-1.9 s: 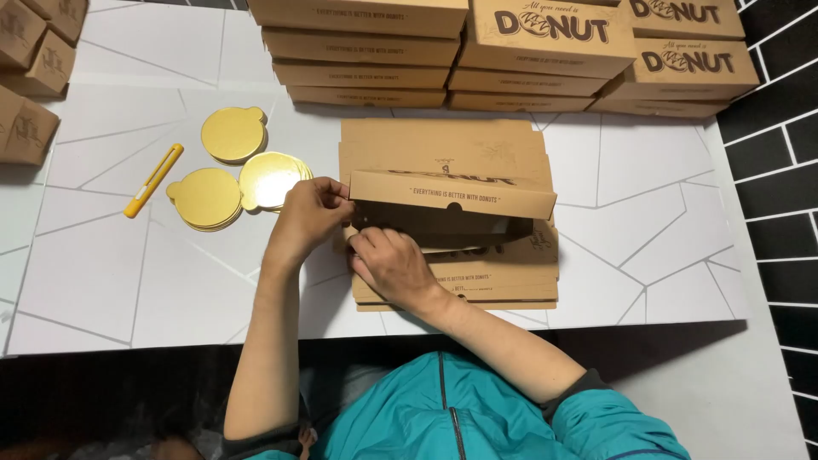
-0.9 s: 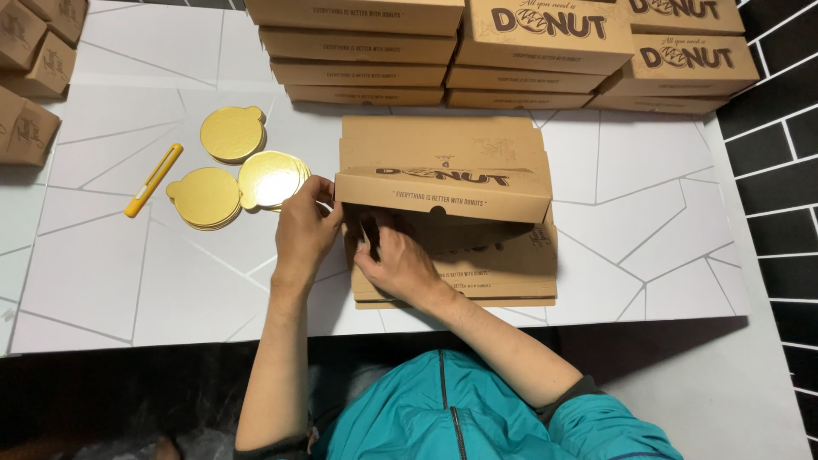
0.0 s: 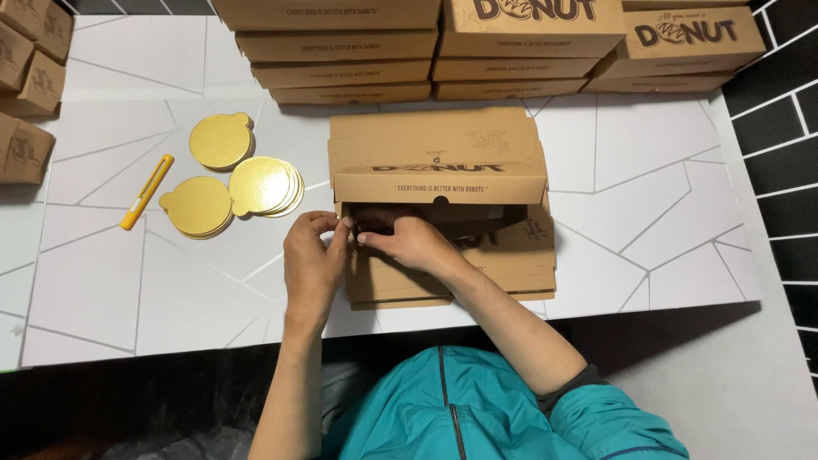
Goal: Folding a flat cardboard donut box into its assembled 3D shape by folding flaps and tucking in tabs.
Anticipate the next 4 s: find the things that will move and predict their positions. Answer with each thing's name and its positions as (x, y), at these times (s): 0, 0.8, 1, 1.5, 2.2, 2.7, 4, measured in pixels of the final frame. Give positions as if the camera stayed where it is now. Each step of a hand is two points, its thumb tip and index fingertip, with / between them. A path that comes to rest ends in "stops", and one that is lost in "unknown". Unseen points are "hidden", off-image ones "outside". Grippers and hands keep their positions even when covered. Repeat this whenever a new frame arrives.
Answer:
left hand: (345, 218)/(343, 226) (349, 219)/(349, 231) (352, 218)/(353, 232) (353, 218)/(355, 232) (347, 203)/(348, 209) (346, 212)/(352, 218) (349, 213)/(352, 214)
right hand: (352, 235)/(358, 219) (342, 230)/(378, 242) (341, 234)/(369, 236) (350, 236)/(371, 235) (356, 229)/(380, 223) (366, 239)/(386, 242) (361, 238)/(385, 241)

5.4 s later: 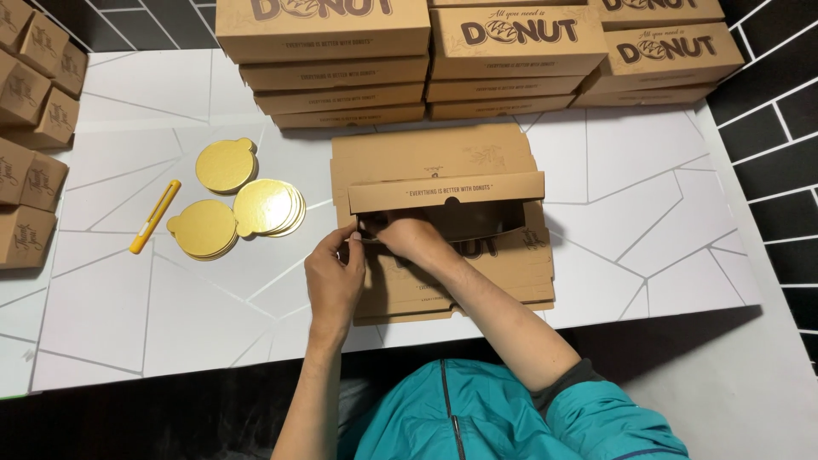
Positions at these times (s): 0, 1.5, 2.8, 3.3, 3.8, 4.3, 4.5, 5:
left hand: (352, 235)/(357, 227) (344, 224)/(351, 169) (364, 252)/(367, 207) (363, 254)/(370, 207) (363, 254)/(367, 207) (366, 237)/(368, 206) (377, 239)/(372, 206) (387, 247)/(367, 207)
right hand: (353, 240)/(386, 242) (539, 223)/(517, 168) (534, 235)/(526, 186) (532, 224)/(525, 193) (526, 239)/(521, 210) (499, 229)/(513, 212) (477, 232)/(471, 198) (467, 241)/(468, 201)

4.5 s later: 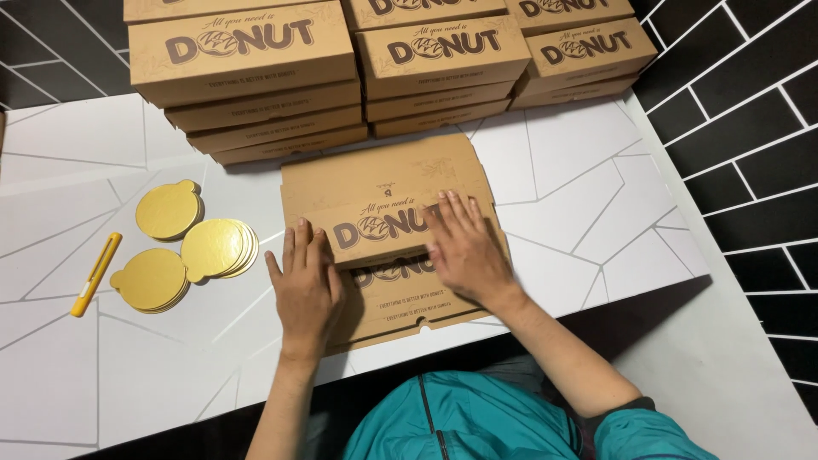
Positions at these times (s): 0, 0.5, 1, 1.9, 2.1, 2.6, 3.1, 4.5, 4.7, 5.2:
brown cardboard donut box: (389, 230) (389, 228) (402, 207) outside outside stops
flat cardboard donut box blank: (396, 239) (396, 239) (396, 239) (396, 239) (396, 239) (396, 239) (393, 232) (388, 180) (376, 203) (402, 245)
left hand: (332, 264)/(324, 231) (343, 271)/(318, 234) (344, 258)/(305, 220) (354, 3)/outside (355, 15)/outside (369, 45)/(361, 1) (371, 349)/(352, 288) (264, 189)/(254, 188) (262, 149)/(258, 150) (308, 204)/(284, 169)
right hand: (430, 244)/(419, 211) (422, 254)/(417, 214) (466, 231)/(497, 174) outside (479, 0)/outside (511, 11)/outside (461, 332)/(446, 261) (476, 93)/(477, 82) (429, 73)/(429, 58) (439, 160)/(428, 145)

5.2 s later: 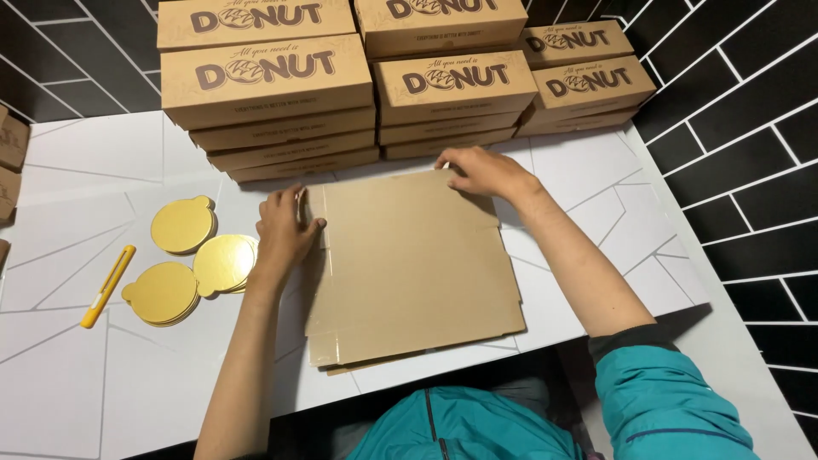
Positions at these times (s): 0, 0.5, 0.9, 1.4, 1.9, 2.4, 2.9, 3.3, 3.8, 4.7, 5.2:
left hand: (321, 222)/(299, 187) (355, 212)/(355, 170) (355, 214)/(357, 196) (392, 223)/(379, 196) (358, 228)/(346, 196) (360, 235)/(359, 188) (338, 230)/(327, 197) (332, 230)/(327, 170) (338, 217)/(339, 193) (317, 230)/(304, 208) (316, 245)/(317, 219)
right hand: (451, 184)/(440, 169) (450, 181)/(439, 165) (431, 192)/(423, 178) (404, 214)/(406, 190) (415, 220)/(405, 190) (434, 215)/(425, 181) (452, 206)/(448, 176) (454, 192)/(451, 173) (457, 191)/(454, 172) (467, 217)/(468, 178) (464, 220)/(475, 192)

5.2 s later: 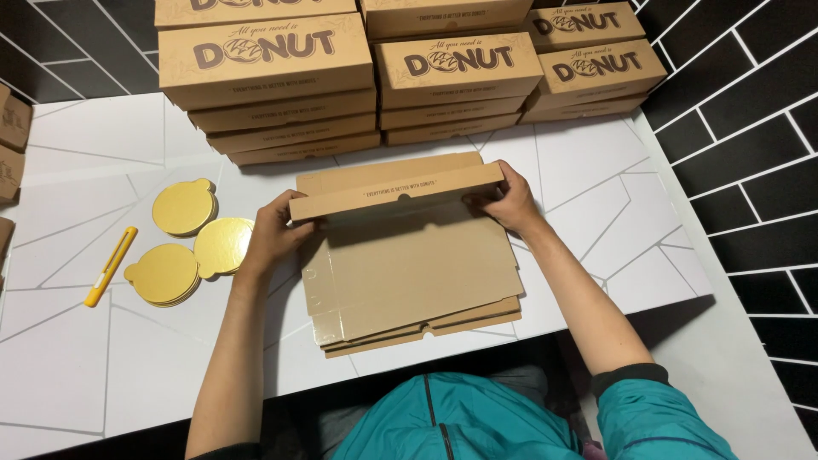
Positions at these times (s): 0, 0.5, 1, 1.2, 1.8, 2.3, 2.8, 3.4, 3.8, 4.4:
left hand: (316, 230)/(316, 205) (322, 218)/(316, 212) (308, 234)/(336, 227) (316, 241)/(340, 230) (371, 239)/(365, 217) (388, 255)/(391, 209) (342, 252)/(321, 220) (365, 245)/(363, 206) (334, 249)/(320, 213) (326, 244)/(316, 212)
right hand: (465, 208)/(477, 180) (469, 201)/(484, 189) (486, 220)/(468, 205) (509, 216)/(471, 205) (448, 221)/(442, 197) (409, 247)/(397, 207) (454, 231)/(451, 198) (422, 235)/(412, 201) (441, 231)/(450, 195) (454, 225)/(457, 193)

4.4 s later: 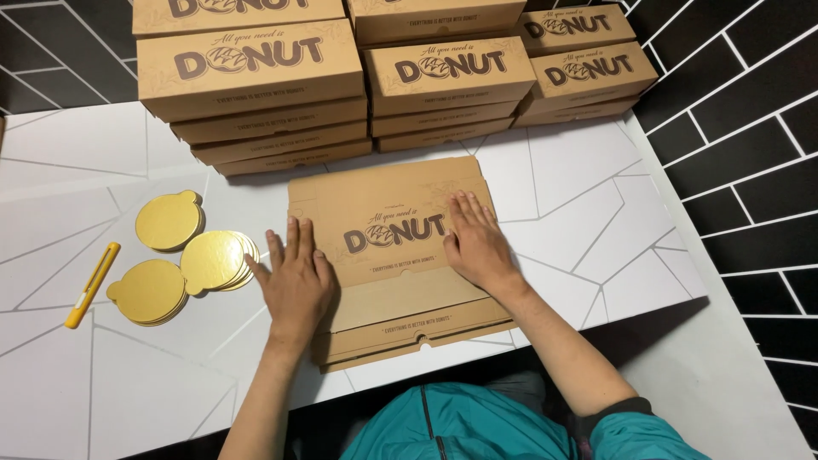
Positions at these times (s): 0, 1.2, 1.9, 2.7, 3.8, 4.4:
flat cardboard donut box blank: (399, 264) (404, 247) (402, 245) (396, 237) (396, 228) (396, 226)
left hand: (317, 256)/(307, 222) (300, 216)/(276, 181) (406, 329)/(403, 302) (402, 315)/(392, 296) (378, 292)/(382, 267) (389, 304)/(395, 284)
right hand: (448, 234)/(451, 200) (472, 184)/(495, 131) (448, 323)/(444, 290) (457, 302)/(446, 284) (441, 282)/(436, 258) (440, 278)/(431, 268)

